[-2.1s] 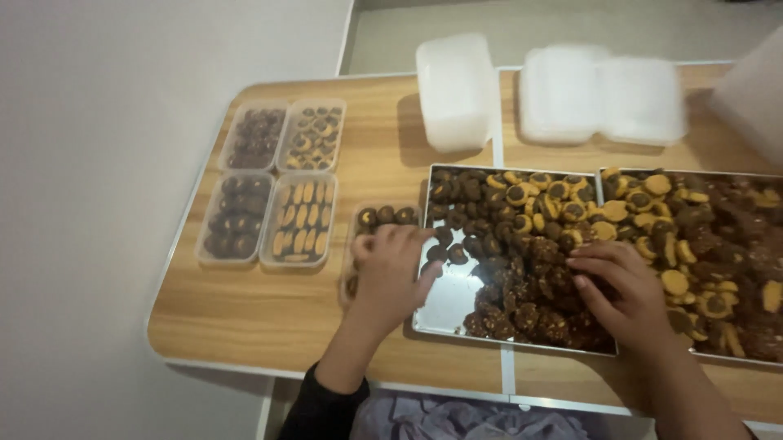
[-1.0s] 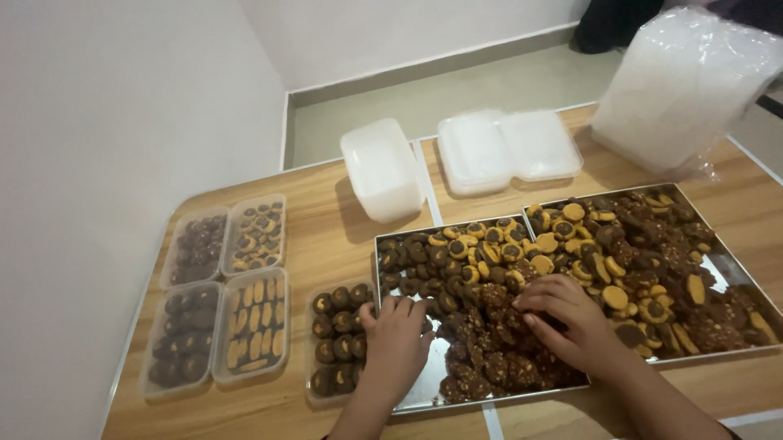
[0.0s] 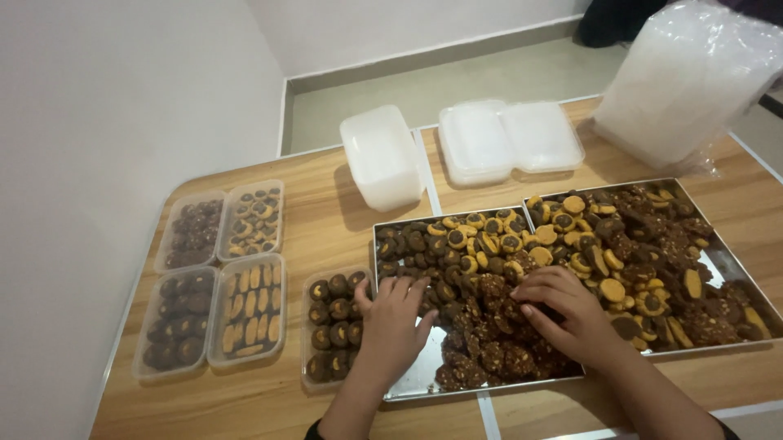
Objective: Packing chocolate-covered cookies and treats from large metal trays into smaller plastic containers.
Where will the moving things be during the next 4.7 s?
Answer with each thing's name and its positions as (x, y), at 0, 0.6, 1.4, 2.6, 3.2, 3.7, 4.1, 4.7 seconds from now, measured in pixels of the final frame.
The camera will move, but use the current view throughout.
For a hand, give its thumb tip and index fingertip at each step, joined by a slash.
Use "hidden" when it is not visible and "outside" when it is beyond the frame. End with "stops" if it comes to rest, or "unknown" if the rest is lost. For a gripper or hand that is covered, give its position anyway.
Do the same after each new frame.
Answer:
left hand: (434, 311)/(426, 279) (442, 318)/(450, 299) (441, 324)/(446, 292) (432, 321)/(438, 301) (429, 321)/(431, 306) (427, 311)/(428, 299) (417, 305)/(420, 292) (418, 320)/(416, 301)

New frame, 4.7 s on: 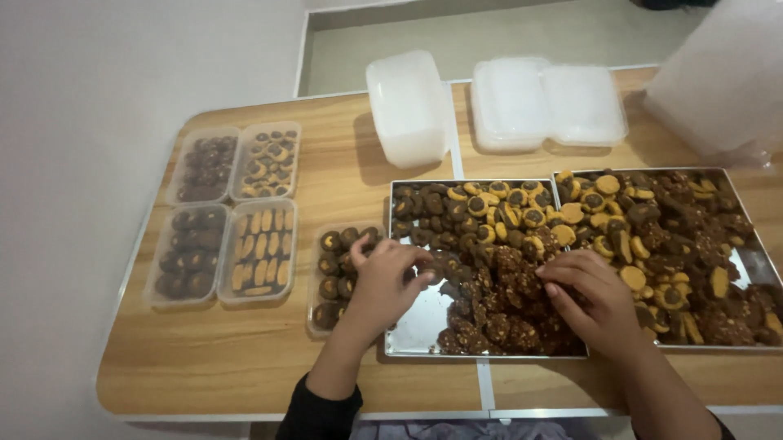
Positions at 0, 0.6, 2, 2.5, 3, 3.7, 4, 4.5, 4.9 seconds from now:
round chocolate cookie with nut topping: (428, 268) (319, 291) (324, 305) (316, 304) (316, 304) (318, 304) (320, 306) stops
left hand: (432, 279)/(432, 260) (319, 293)/(318, 277) (330, 303)/(328, 302) (295, 322)/(307, 308) (299, 301)/(304, 300) (317, 315)/(313, 303) (327, 310)/(318, 298) (343, 312)/(332, 304) (368, 305)/(351, 280)

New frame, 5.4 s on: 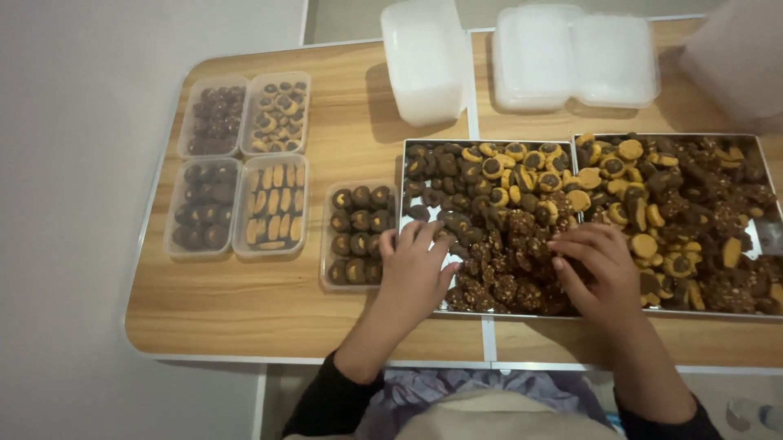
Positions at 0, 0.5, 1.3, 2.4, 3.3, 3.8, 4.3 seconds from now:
left hand: (454, 265)/(451, 239) (448, 248)/(437, 231) (442, 237)/(448, 223) (369, 265)/(373, 248) (380, 262)/(380, 248) (450, 267)/(454, 253) (461, 219)/(472, 186)
right hand: (555, 260)/(553, 247) (561, 274)/(554, 263) (563, 279)/(558, 268) (555, 275)/(552, 266) (560, 270)/(555, 260) stops

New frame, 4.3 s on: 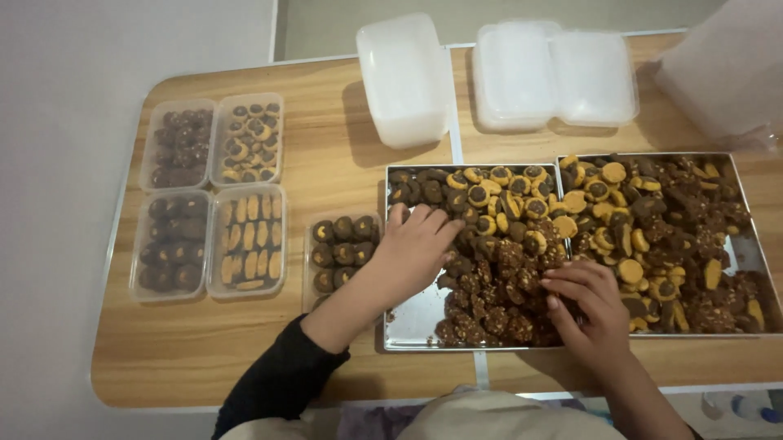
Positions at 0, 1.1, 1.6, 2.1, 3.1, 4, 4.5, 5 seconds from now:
left hand: (449, 253)/(458, 218) (451, 263)/(453, 238) (454, 357)/(457, 328) (395, 373)/(404, 363) (374, 378)/(383, 370) (372, 374)/(381, 365) (372, 373)/(382, 363) (366, 373)/(376, 366)
right hand: (548, 299)/(545, 285) (537, 303)/(535, 251) (526, 261)/(512, 238) (473, 209)/(453, 190) (458, 221)/(439, 202) (497, 204)/(486, 193) (509, 206)/(494, 191) (426, 231)/(401, 215)

